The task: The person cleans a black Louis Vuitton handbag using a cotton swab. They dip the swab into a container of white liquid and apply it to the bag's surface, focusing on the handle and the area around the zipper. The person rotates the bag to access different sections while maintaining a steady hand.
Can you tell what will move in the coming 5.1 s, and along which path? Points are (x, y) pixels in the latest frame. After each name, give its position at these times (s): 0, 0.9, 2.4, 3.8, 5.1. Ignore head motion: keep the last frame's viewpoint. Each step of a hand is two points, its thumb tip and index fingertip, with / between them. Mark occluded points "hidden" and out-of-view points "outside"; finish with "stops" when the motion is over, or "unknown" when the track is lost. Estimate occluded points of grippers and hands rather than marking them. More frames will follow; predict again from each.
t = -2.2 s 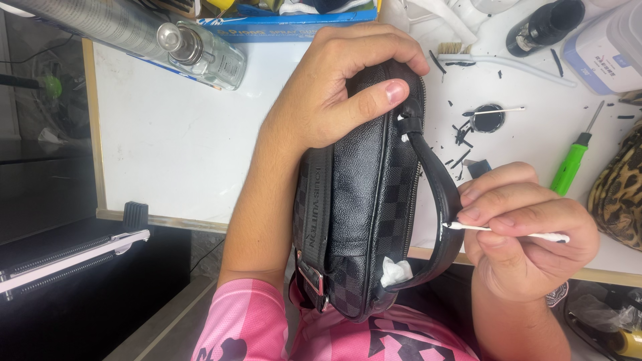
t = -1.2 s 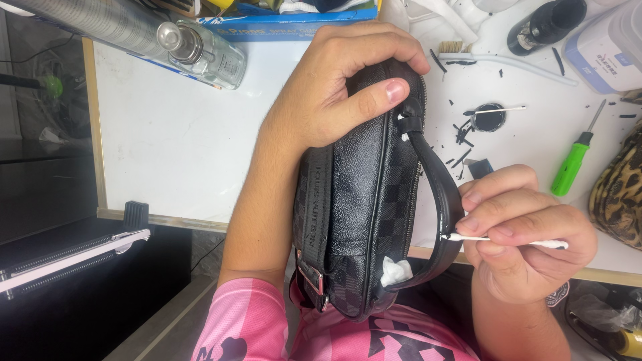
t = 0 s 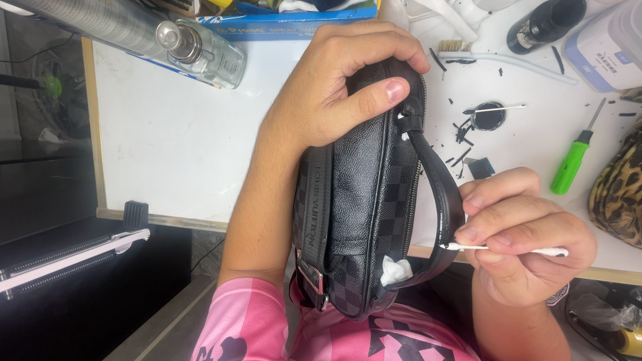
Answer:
cotton swab: (505, 249) (504, 255) (540, 237) (550, 267) (567, 312)
right hand: (484, 256)/(498, 240) (475, 253)/(496, 243) (534, 249)/(522, 225) (544, 275)/(536, 245) (606, 343)/(559, 291)

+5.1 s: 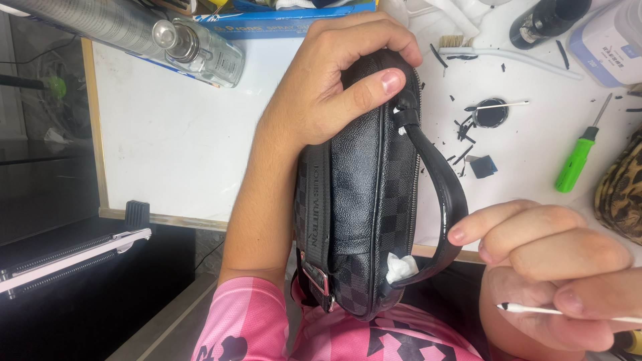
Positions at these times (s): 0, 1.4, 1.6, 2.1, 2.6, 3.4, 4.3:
cotton swab: (574, 314) (575, 290) (568, 304) (562, 290) (511, 258) (523, 259) (525, 109)
left hand: (398, 85)/(409, 60) (400, 82)/(411, 58) (400, 84)/(409, 60) (396, 83)/(407, 59) (396, 81)/(405, 59) (393, 82)/(404, 61) (406, 74)/(413, 46)
right hand: (614, 347)/(566, 292) (596, 327)/(571, 260) (591, 340)/(565, 275) (559, 312)/(558, 277) (506, 261)/(530, 244) (517, 262)/(538, 241) (529, 120)/(535, 122)

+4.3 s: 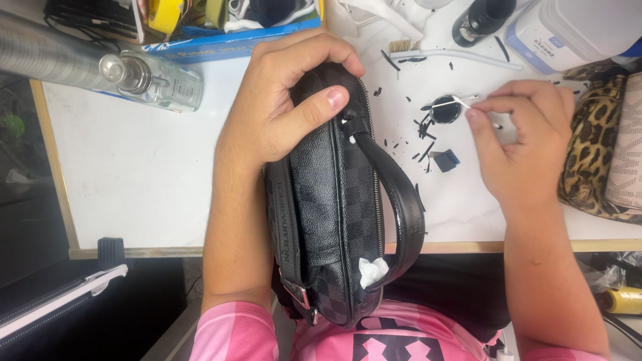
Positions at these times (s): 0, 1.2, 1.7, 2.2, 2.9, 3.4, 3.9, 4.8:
cotton swab: (469, 108) (441, 111) stops
clear plastic swab box with blue label: (562, 33) (568, 29) (556, 28) (580, 23) (576, 21) (569, 21) (551, 28) (551, 37)
right hand: (475, 118)/(480, 119) (578, 84)/(599, 54) (549, 67)/(575, 20) (549, 71)/(569, 52) (608, 44)/(619, 22) (619, 53)/outside (609, 42)/(602, 34) (557, 77)/(568, 70)

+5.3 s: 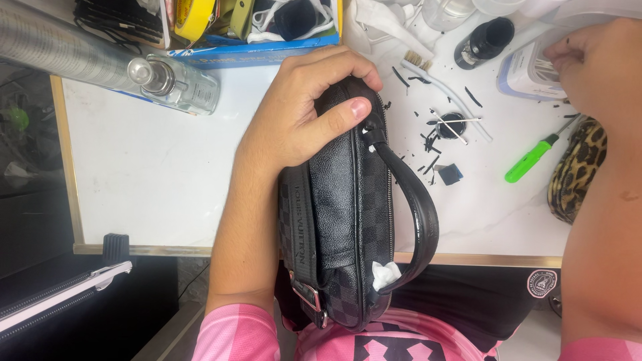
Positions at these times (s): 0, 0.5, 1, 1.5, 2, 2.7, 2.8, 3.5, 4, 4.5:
cotton swab: hidden hidden hidden hidden hidden (573, 57) (581, 50) (480, 247) (440, 218) (436, 227)
clear plastic swab box with blue label: (540, 66) (513, 72) (509, 66) (531, 79) (535, 90) (523, 81) (514, 79) stops
right hand: (560, 61)/(550, 50) (545, 64)/(538, 53) (558, 53)/(544, 51) (569, 67)/(557, 67) (552, 63)/(539, 74) (567, 69)/(557, 71) (567, 70)/(553, 77) (447, 223)/(437, 201) (441, 204)/(449, 195) (439, 215)/(446, 206)

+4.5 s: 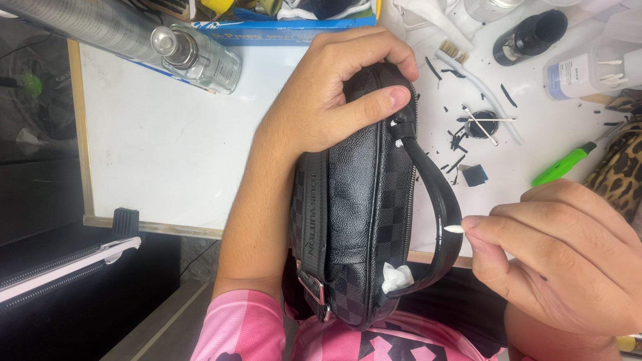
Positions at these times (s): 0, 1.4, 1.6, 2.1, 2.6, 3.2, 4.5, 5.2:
black checkered handbag: (358, 201) (359, 195) (365, 189) stops
cotton swab: (469, 230) (481, 250) (493, 247) (482, 248) (476, 252) (475, 257) (472, 264) (467, 269)
left hand: (406, 100)/(402, 79) (407, 88)/(401, 71) (408, 81)/(400, 68) (404, 83)/(398, 68) stops
right hand: (473, 217)/(483, 209) (483, 241)/(502, 228) (491, 237)/(513, 225) (479, 232)/(502, 228) (473, 232)/(492, 230) (475, 234)/(489, 231) (475, 242)/(487, 238) (469, 249)/(481, 245)

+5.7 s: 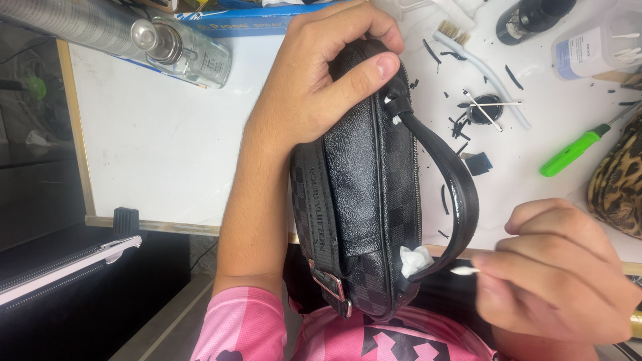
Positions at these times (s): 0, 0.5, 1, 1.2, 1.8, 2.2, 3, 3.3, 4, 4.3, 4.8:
black checkered handbag: (358, 183) (367, 175) (368, 178) (371, 179) (386, 185) (383, 187) stops
cotton swab: (476, 271) (508, 253) (550, 265) (575, 295) (539, 251) (533, 228) (526, 222) (526, 220) (529, 217) (532, 211) (548, 212)
left hand: (395, 66)/(393, 48) (390, 42)/(381, 44) (378, 55)/(370, 51) (378, 48)/(366, 43) (365, 52)/(352, 55) (362, 54)/(349, 58) (365, 55)/(353, 49) stops
right hand: (485, 248)/(498, 239) (509, 247)/(524, 235) (545, 267)/(572, 253) (572, 295)/(594, 279) (528, 245)/(555, 249) (526, 222)/(548, 230) (522, 214)/(539, 224) (523, 215)/(538, 224) (524, 211)/(536, 221) (530, 212)/(531, 221) (537, 216)/(537, 218)

